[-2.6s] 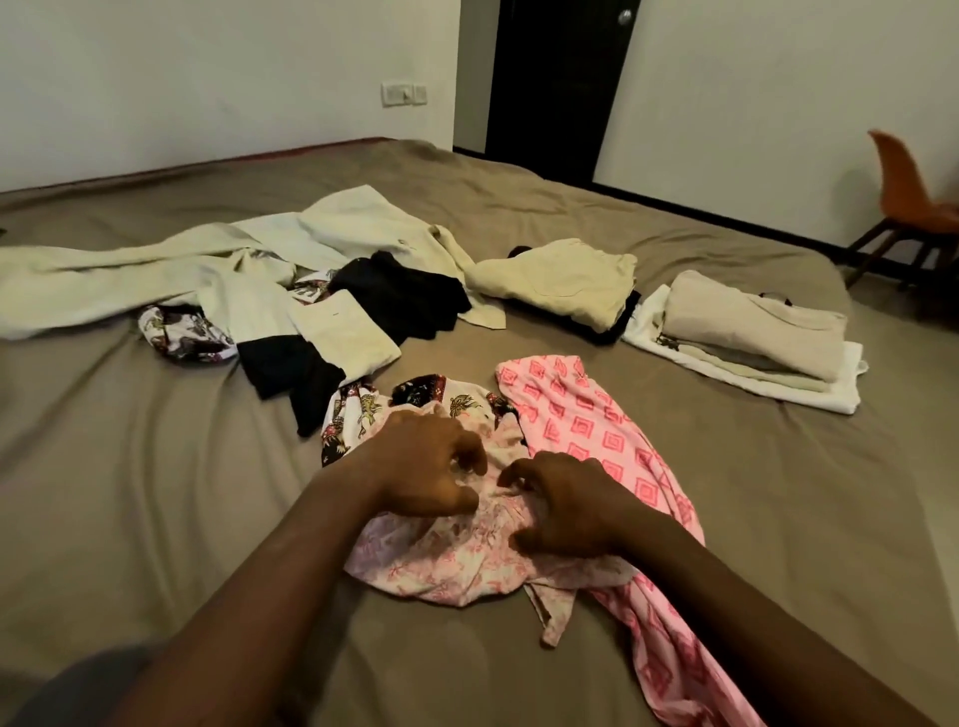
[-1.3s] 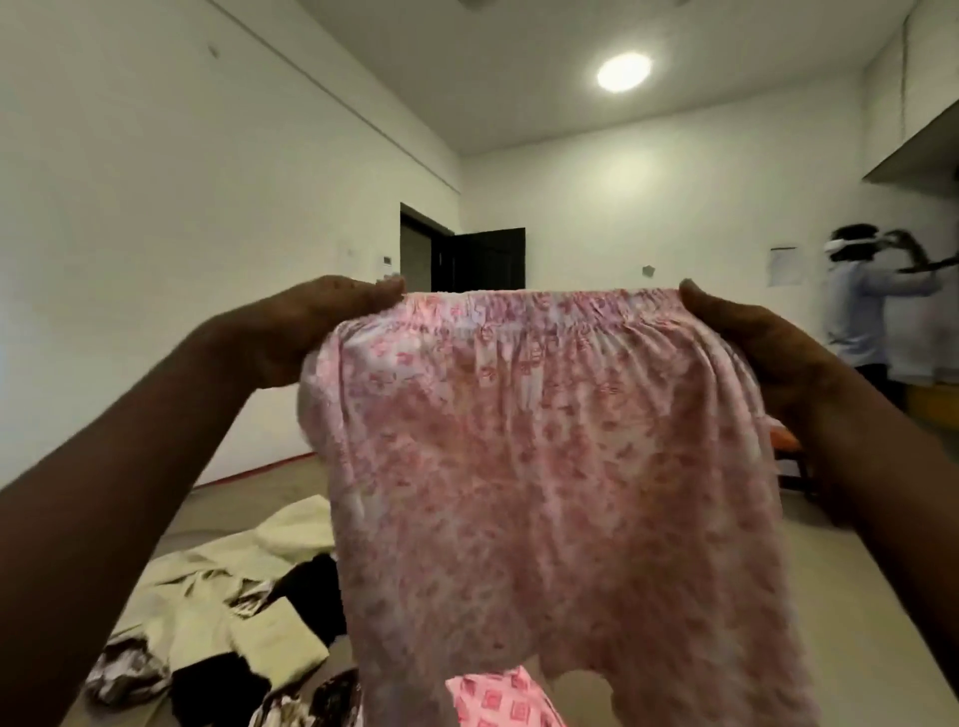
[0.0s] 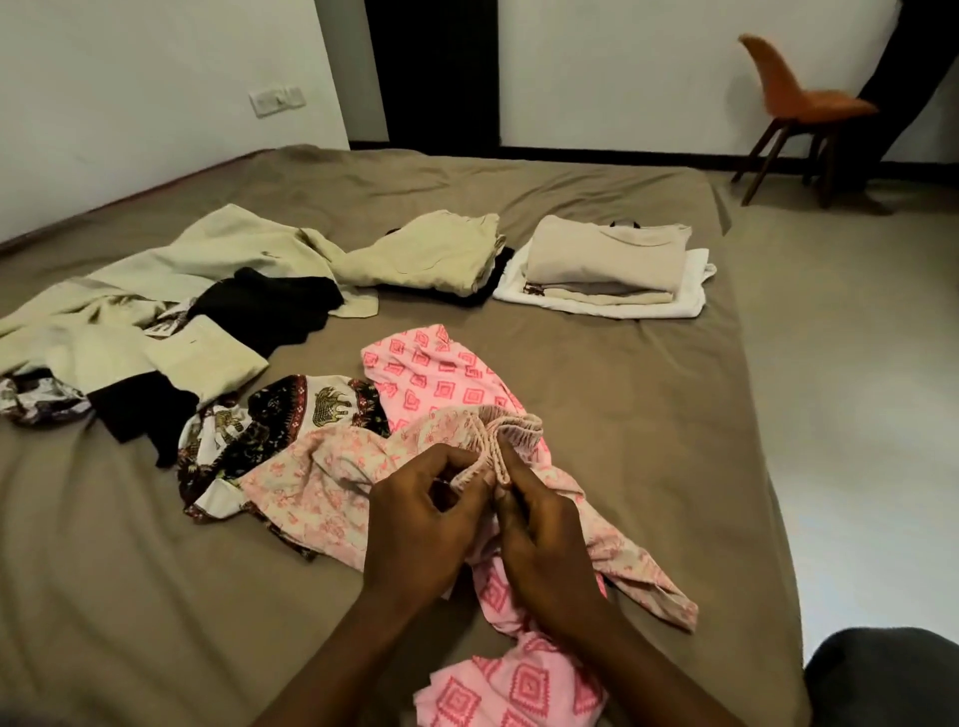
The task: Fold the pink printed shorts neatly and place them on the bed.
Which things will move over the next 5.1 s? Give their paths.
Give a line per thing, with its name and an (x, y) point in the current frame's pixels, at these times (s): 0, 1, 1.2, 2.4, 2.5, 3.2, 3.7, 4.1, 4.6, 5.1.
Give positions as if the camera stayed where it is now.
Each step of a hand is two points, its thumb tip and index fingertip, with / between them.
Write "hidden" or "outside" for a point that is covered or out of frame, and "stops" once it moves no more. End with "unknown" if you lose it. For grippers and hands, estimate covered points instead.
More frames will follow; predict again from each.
pale pink floral shorts: (393, 477) (444, 503) (400, 487) (294, 524) (301, 502) (331, 541) (338, 532) (347, 512) (354, 511) (353, 439)
left hand: (484, 471)/(485, 462) (391, 437)/(418, 386) (325, 424)/(349, 350) (122, 395)/(145, 379) (120, 387)/(131, 368) (197, 374)/(180, 338) (197, 378)/(194, 346) (216, 382)/(209, 356) (208, 382)/(214, 367) (151, 301)/(154, 301)
right hand: (505, 486)/(506, 428) (465, 397)/(465, 359) (395, 350)/(397, 345) (358, 476)/(361, 490) (387, 423)/(385, 436) (376, 496)/(413, 501) (411, 531)/(409, 511) (421, 413)/(458, 440) (416, 429)/(455, 448) (476, 323)/(485, 305)

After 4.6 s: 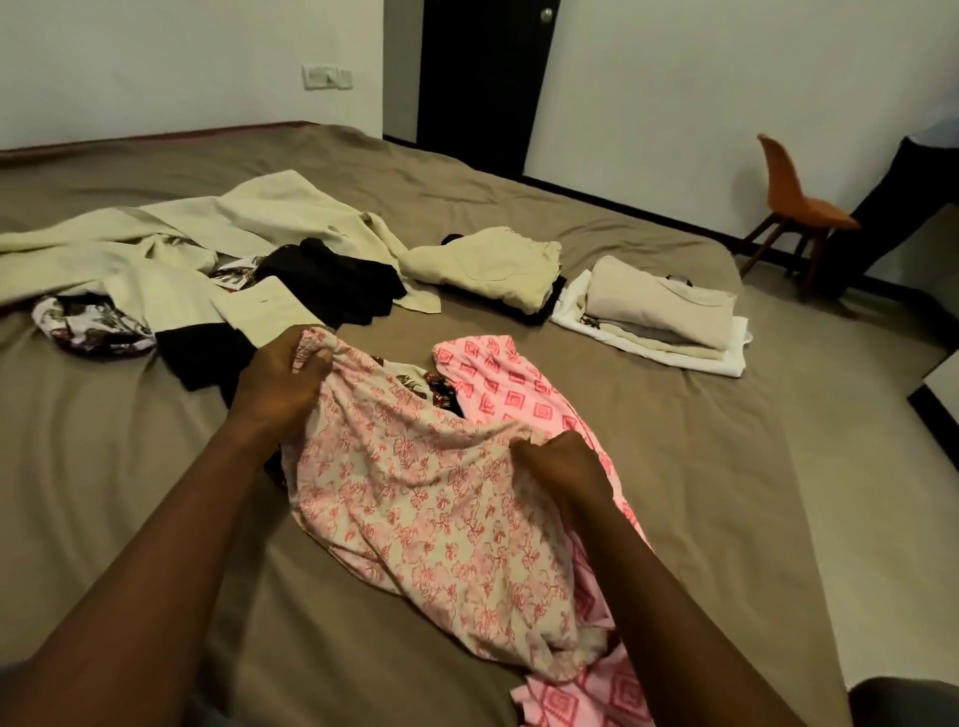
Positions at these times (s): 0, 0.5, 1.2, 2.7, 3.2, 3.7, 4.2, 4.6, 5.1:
pale pink floral shorts: (442, 502) (489, 432) (818, 355) (540, 468) (546, 478) (527, 483) (552, 491) (530, 453) (544, 478)
left hand: (328, 348)/(329, 335) (353, 263)/(341, 263) outside (458, 395)/(430, 356) (438, 394)/(440, 369) (449, 394)/(457, 358) (528, 451)/(517, 413) (628, 538)/(620, 502) (734, 563)/(716, 560)
right hand: (510, 433)/(531, 458) (611, 347)/(617, 331) outside (583, 414)/(592, 394) (612, 393)/(602, 385) (582, 459)/(579, 426) (688, 460)/(714, 470) (663, 450)/(684, 459) (660, 426)/(657, 424)

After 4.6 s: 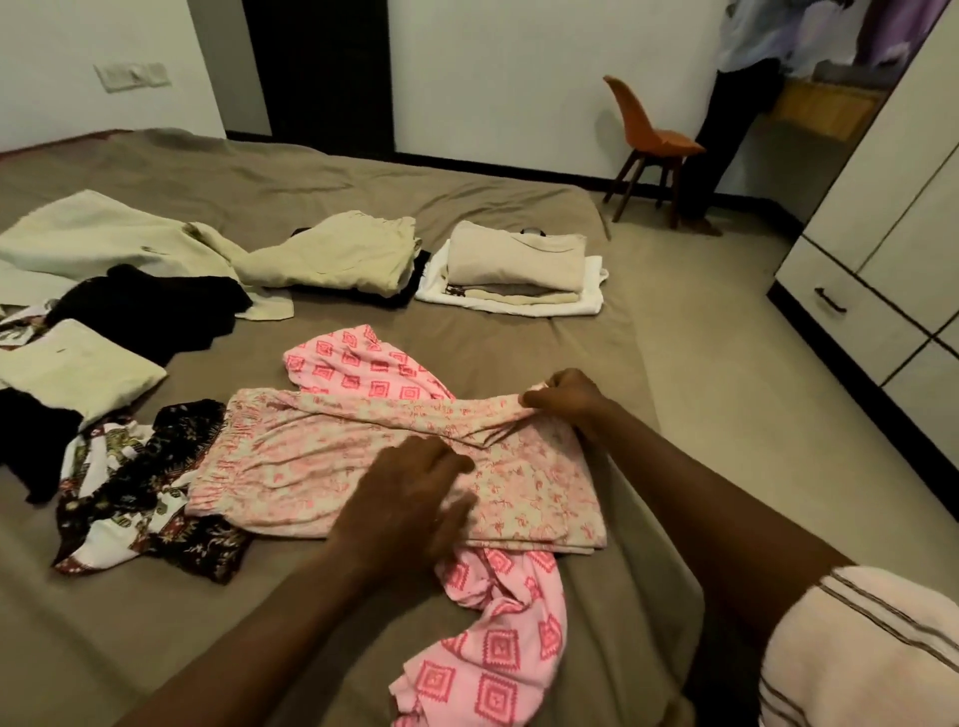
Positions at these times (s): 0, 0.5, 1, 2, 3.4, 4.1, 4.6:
pale pink floral shorts: (382, 442) (404, 465) (289, 468) (260, 447) (301, 462) (338, 369) (314, 482)
left hand: (475, 501)/(470, 467) (576, 493)/(564, 495) (208, 469)/(205, 492) (384, 497)/(366, 480) (291, 412)/(273, 378) (211, 320)/(161, 319) (261, 463)/(268, 433)
right hand: (521, 402)/(541, 405) (512, 380)/(512, 379) (281, 356)/(280, 368) (379, 391)/(384, 411) (354, 432)/(353, 420) (346, 284)/(314, 272) (368, 444)/(359, 437)

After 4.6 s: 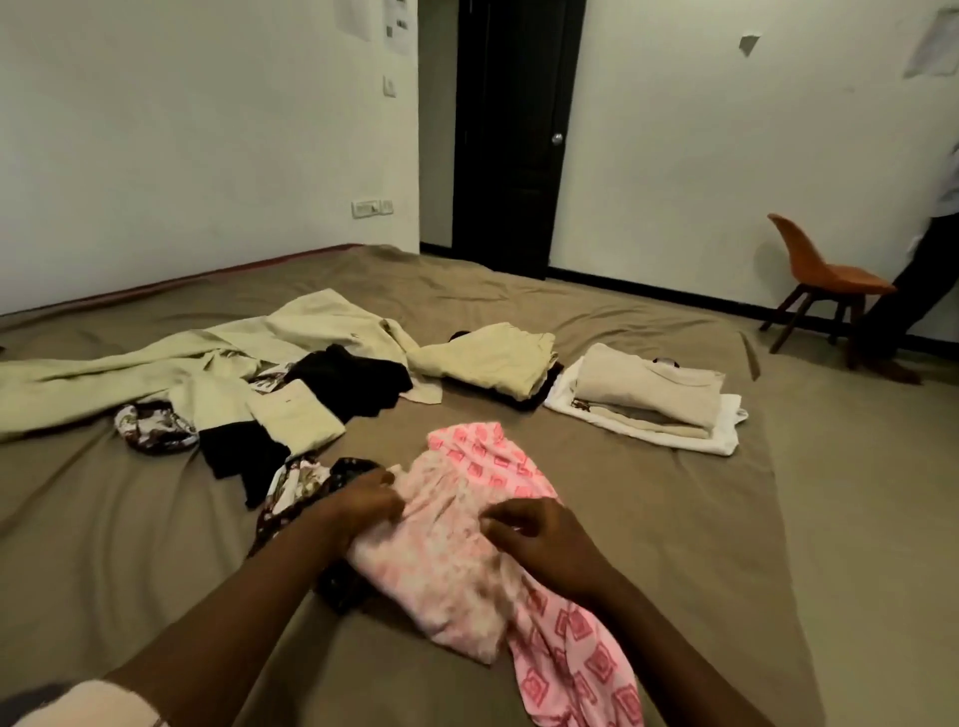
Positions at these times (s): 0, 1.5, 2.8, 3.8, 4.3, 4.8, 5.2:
pale pink floral shorts: (437, 552) (502, 350) stops
pink diamond-print pants: (562, 637) (562, 637) (496, 562) (506, 525) (580, 186) (626, 414) (616, 586)
left hand: (401, 523)/(407, 499) (473, 334)/(450, 341) (404, 483)/(419, 475) (445, 418)/(452, 396) outside (790, 65)/(736, 132) (540, 518)/(552, 493)
right hand: (484, 531)/(478, 522) (537, 362)/(539, 381) (412, 477)/(416, 434) (497, 380)/(476, 382) outside outside/(752, 57) (692, 265)/(713, 323)

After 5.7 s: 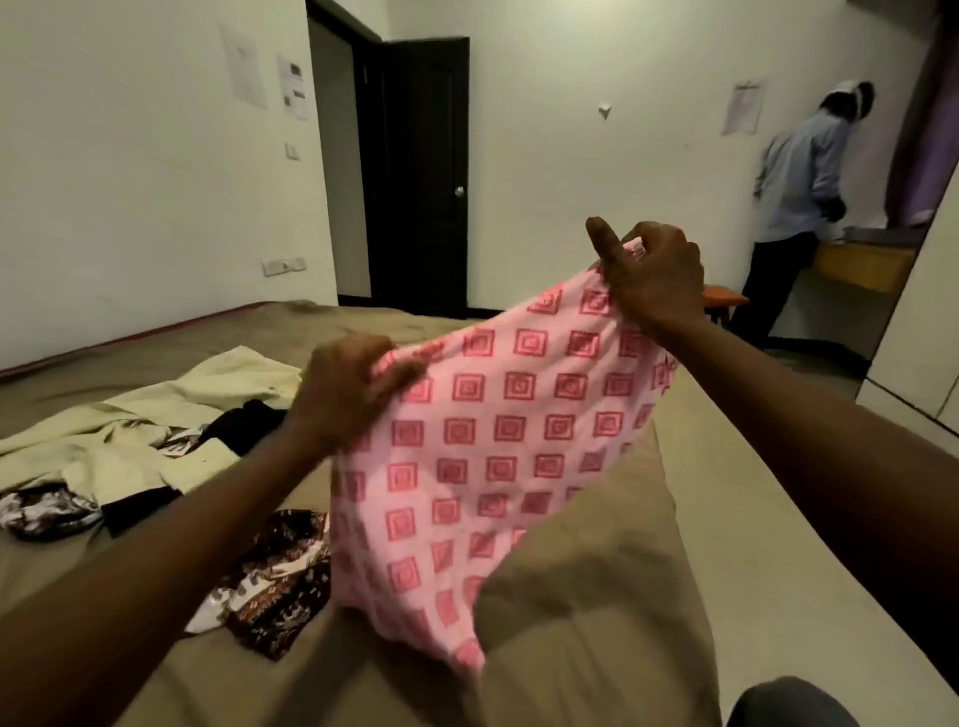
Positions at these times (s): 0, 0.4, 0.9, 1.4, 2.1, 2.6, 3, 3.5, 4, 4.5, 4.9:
pink diamond-print pants: (479, 442) (440, 366) (427, 485) (480, 584) (444, 569) (458, 568) (475, 554) (430, 552) (398, 580) (403, 577) (415, 568)
left hand: (430, 353)/(399, 369) (299, 238)/(300, 269) (413, 348)/(402, 361) (466, 498)/(457, 489) (256, 678)/(277, 568) (306, 543)/(298, 538) (257, 512)/(267, 496) (138, 672)/(155, 613) (197, 549)/(182, 548) (234, 547)/(240, 512) (200, 573)/(128, 573)
right hand: (591, 212)/(617, 267) (600, 123)/(619, 211) (576, 374)/(594, 403) (599, 513)/(610, 484) (326, 677)/(339, 586) (404, 573)/(389, 551) (418, 568)/(404, 530) (353, 608)/(357, 593) (431, 486)/(428, 486) (444, 499)/(433, 489) (342, 550)/(357, 521)

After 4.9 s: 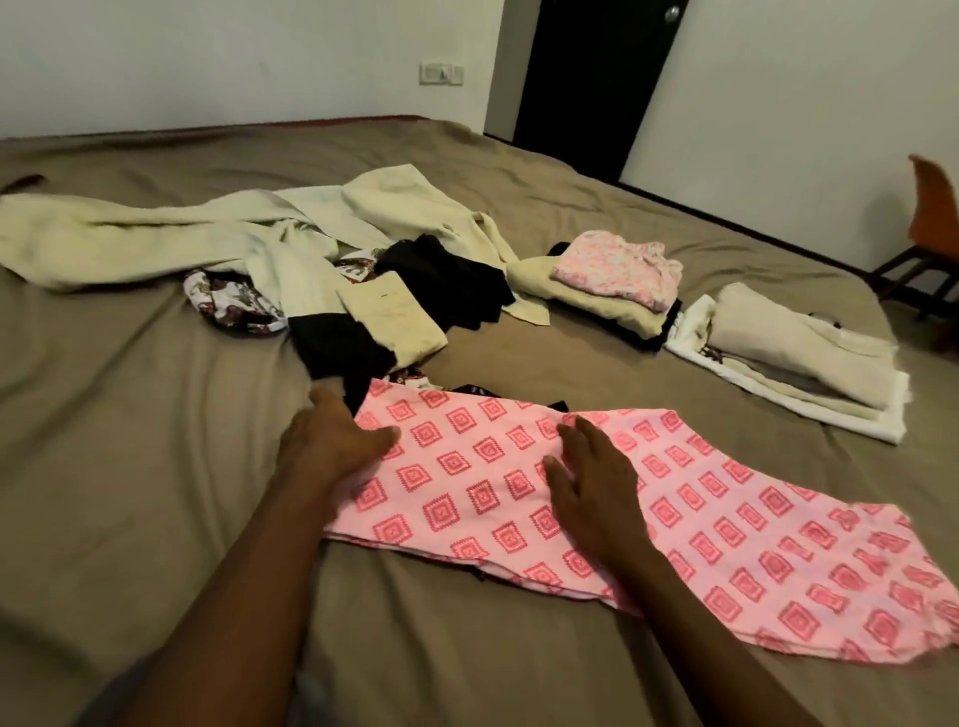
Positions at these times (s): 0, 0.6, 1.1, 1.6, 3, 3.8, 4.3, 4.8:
pink diamond-print pants: (644, 517) (756, 542) (751, 535) (697, 519) (733, 524) (842, 570) (830, 545) (829, 566)
left hand: (397, 431)/(322, 402) (613, 406)/(602, 374) (552, 471)/(532, 454) (549, 484)/(521, 415) (550, 441)/(521, 422) (749, 481)/(726, 443) (934, 549)/(935, 525) (765, 525)/(739, 524)
right hand: (549, 459)/(561, 425) (668, 430)/(624, 442) (650, 507)/(645, 486) (688, 512)/(701, 468) (641, 485)/(654, 450) (770, 462)/(706, 459) (934, 545)/(905, 539) (907, 562)/(927, 575)

